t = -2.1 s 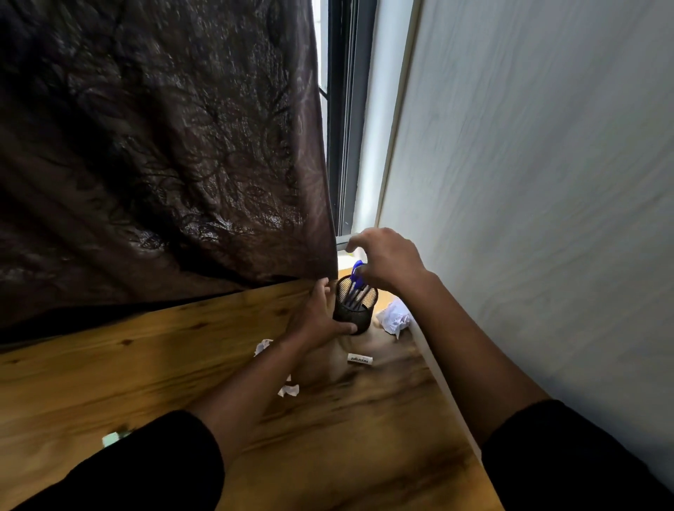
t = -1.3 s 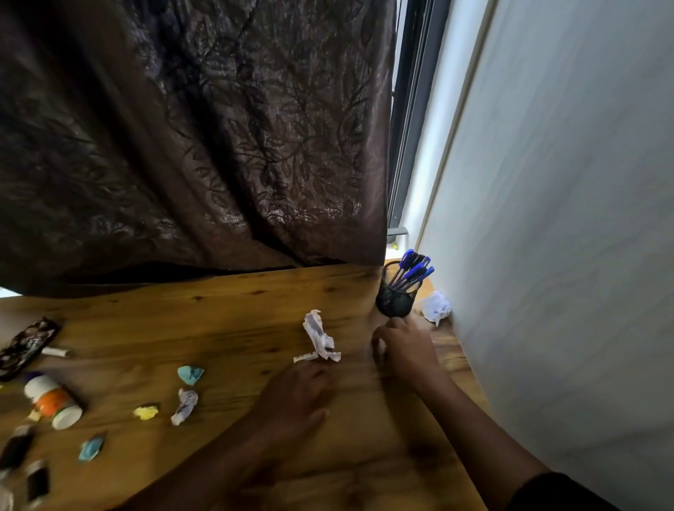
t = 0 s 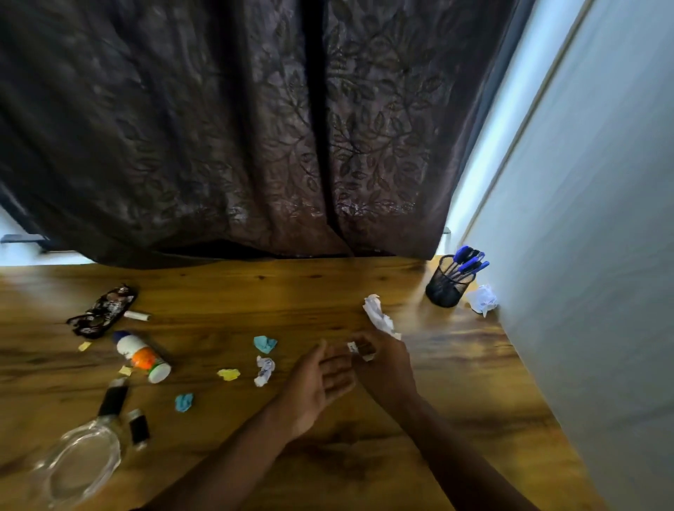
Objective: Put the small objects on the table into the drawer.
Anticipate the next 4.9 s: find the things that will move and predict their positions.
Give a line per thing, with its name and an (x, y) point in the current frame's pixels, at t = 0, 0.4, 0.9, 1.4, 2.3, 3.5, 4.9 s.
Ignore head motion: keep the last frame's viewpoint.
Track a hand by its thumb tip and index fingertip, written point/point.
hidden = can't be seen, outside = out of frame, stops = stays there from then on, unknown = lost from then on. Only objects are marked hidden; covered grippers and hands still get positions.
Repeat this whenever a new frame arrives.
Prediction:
white battery: (353, 348) (221, 391) (22, 441) outside outside outside outside
white battery: (136, 315) (136, 315) (136, 315) (130, 315) outside outside outside
left hand: (326, 342)/(347, 350) (223, 369)/(244, 372) (30, 410)/(47, 405) outside/(11, 426) outside outside outside
right hand: (355, 359)/(348, 348) (253, 353)/(243, 344) (114, 391)/(111, 383) (137, 325)/(128, 324) outside outside outside

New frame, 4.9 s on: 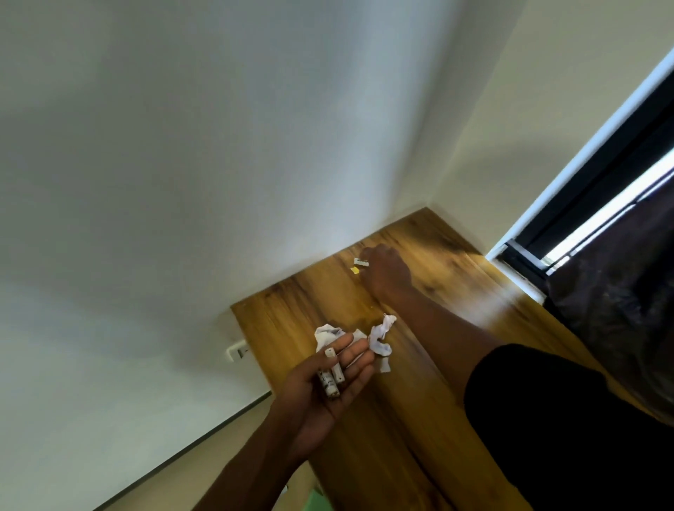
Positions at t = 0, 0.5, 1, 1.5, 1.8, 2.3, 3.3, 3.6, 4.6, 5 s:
white battery: (326, 384) (332, 388) (394, 427) (438, 501) outside outside outside outside outside outside
white battery: (332, 384) (344, 388) (412, 440) outside outside outside outside outside outside outside
white battery: (335, 366) (346, 368) (407, 410) (454, 487) outside outside outside outside outside outside
white battery: (361, 262) (378, 282) (411, 392) (459, 473) outside outside outside outside outside outside
left hand: (337, 363)/(355, 346) (334, 353)/(365, 348) (401, 391)/(436, 399) (462, 468)/(478, 466) outside/(517, 506) outside outside outside outside outside
right hand: (362, 269)/(360, 255) (380, 287)/(384, 283) (419, 406)/(420, 393) (478, 500)/(467, 471) outside/(498, 502) outside outside outside outside outside

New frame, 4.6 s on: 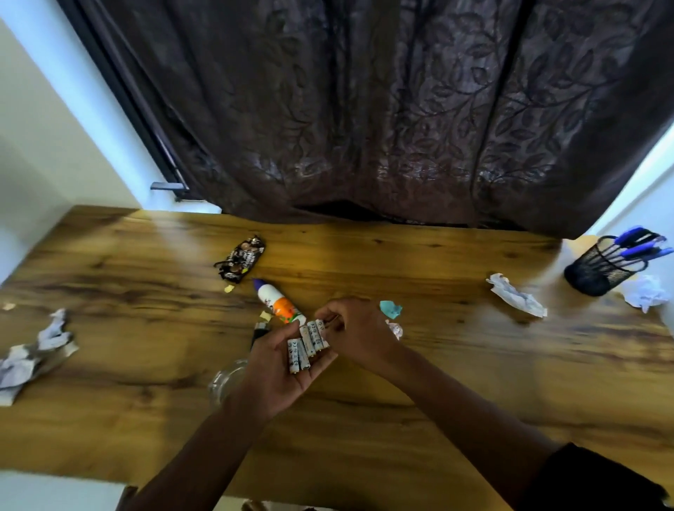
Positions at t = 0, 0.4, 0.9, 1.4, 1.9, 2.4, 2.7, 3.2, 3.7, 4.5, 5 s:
white battery: (294, 356) (212, 385) (197, 404) hidden hidden hidden hidden hidden hidden hidden hidden
white battery: (302, 354) (221, 383) (208, 404) hidden hidden hidden hidden hidden hidden hidden hidden
white battery: (307, 340) (229, 370) (215, 392) hidden hidden hidden hidden hidden hidden hidden hidden
white battery: (315, 336) (238, 366) (222, 390) hidden hidden hidden hidden hidden hidden hidden hidden
white battery: (322, 333) (245, 365) (228, 387) hidden hidden hidden hidden hidden hidden hidden hidden
left hand: (305, 322)/(324, 325) (257, 387)/(251, 355) (213, 372)/(223, 375) (210, 370)/(233, 378) (206, 358)/(231, 369) (225, 364)/(229, 376) (226, 395)/(230, 374) (240, 409)/(234, 376) (238, 404)/(230, 377) (244, 397)/(230, 379) (242, 400)/(233, 376)
right hand: (325, 328)/(318, 315) (243, 392)/(240, 343) (229, 396)/(225, 370) (236, 409)/(228, 362) (236, 396)/(231, 362) (227, 403)/(233, 368) (247, 384)/(232, 365) (236, 374)/(238, 361) (231, 384)/(231, 365) (239, 381)/(234, 366) (242, 389)/(234, 364)

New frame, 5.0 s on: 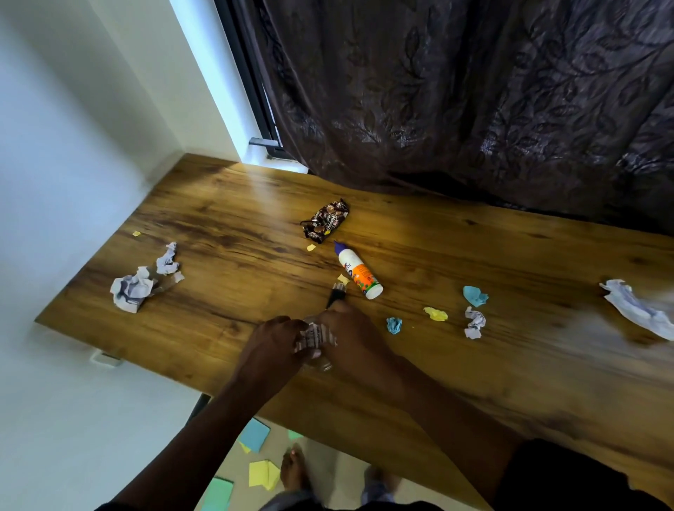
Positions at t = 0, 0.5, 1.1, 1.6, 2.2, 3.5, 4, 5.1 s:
wooden drawer: hidden hidden (179, 377) (179, 377) (181, 381) outside outside outside
left hand: (317, 352)/(311, 329) (249, 350)/(261, 336) (173, 409)/(186, 417) (156, 380)/(196, 386) (151, 387)/(197, 386) outside/(94, 504) outside outside
right hand: (317, 342)/(312, 318) (319, 317)/(311, 310) (182, 412)/(179, 413) (246, 415)/(238, 416) (246, 427)/(245, 415) outside outside outside

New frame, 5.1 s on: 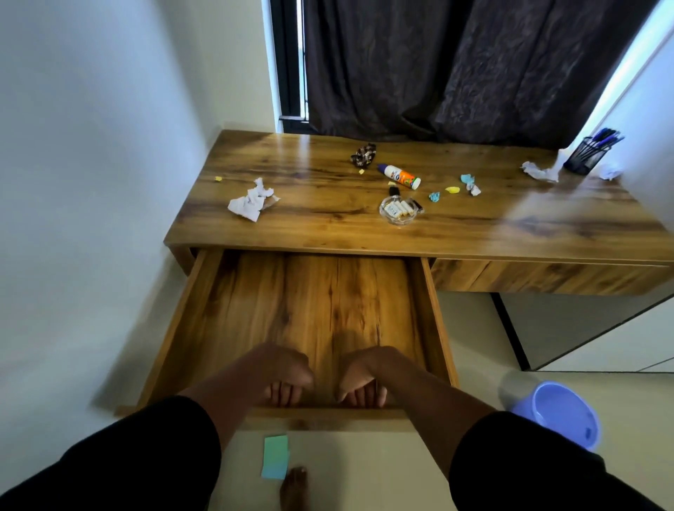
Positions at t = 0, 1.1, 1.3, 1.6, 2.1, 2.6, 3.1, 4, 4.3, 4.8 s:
clear glass dish: (398, 210) (398, 210) (398, 210) (394, 208) (361, 240) (327, 309) (328, 322) stops
wooden drawer: (300, 342) (297, 372) stops
left hand: (306, 394)/(301, 403) (325, 251)/(312, 224) (325, 251)/(311, 227) (326, 249)/(313, 218) (327, 247)/(314, 219) (313, 250)/(313, 215) (312, 252)/(312, 217) (317, 247)/(317, 209) stops
right hand: (338, 398)/(355, 406) (388, 228)/(399, 212) (387, 220)/(406, 197) (380, 216)/(400, 190) (348, 248)/(368, 219) (311, 320)/(325, 286) (312, 334)/(326, 297) (410, 185)/(407, 172) (400, 185)/(407, 169) (407, 184)/(415, 177)

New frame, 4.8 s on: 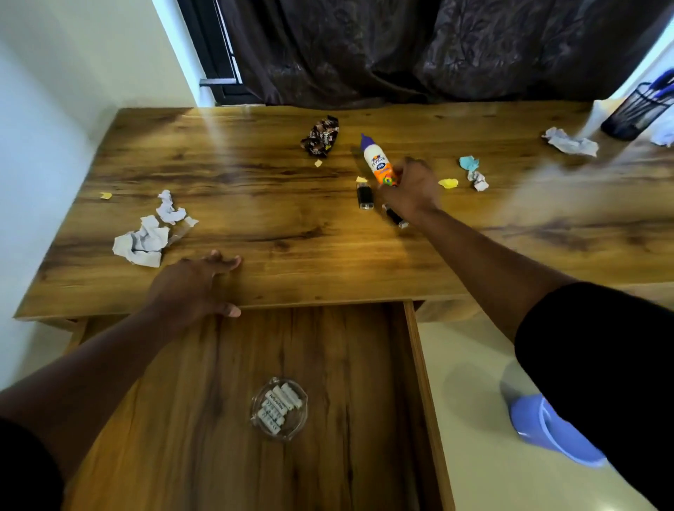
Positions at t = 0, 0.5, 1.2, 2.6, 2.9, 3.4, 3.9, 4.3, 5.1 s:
white and orange glue bottle: (379, 163) (309, 331) (316, 404) stops
wide black USB stick: (364, 196) (364, 196) (364, 196) (364, 196) (366, 201) (360, 218) (311, 350) (255, 495) outside
slim black USB stick: (395, 217) (395, 217) (395, 217) (395, 217) (397, 217) (401, 224) (351, 337) (281, 493) (283, 510)
left hand: (246, 314)/(244, 248) (254, 327)/(244, 303) (285, 457)/(286, 381) (368, 216)/(364, 186) (374, 209)/(375, 189) (371, 237)/(370, 213) (320, 381)/(321, 332) outside/(273, 463) outside/(267, 492)
right hand: (380, 187)/(393, 174) (309, 364)/(322, 341) (306, 434)/(326, 419) (400, 238)/(388, 201) (408, 231)/(386, 203) (404, 239)/(395, 216) (354, 357)/(348, 319) (282, 497)/(273, 450) outside/(295, 493)

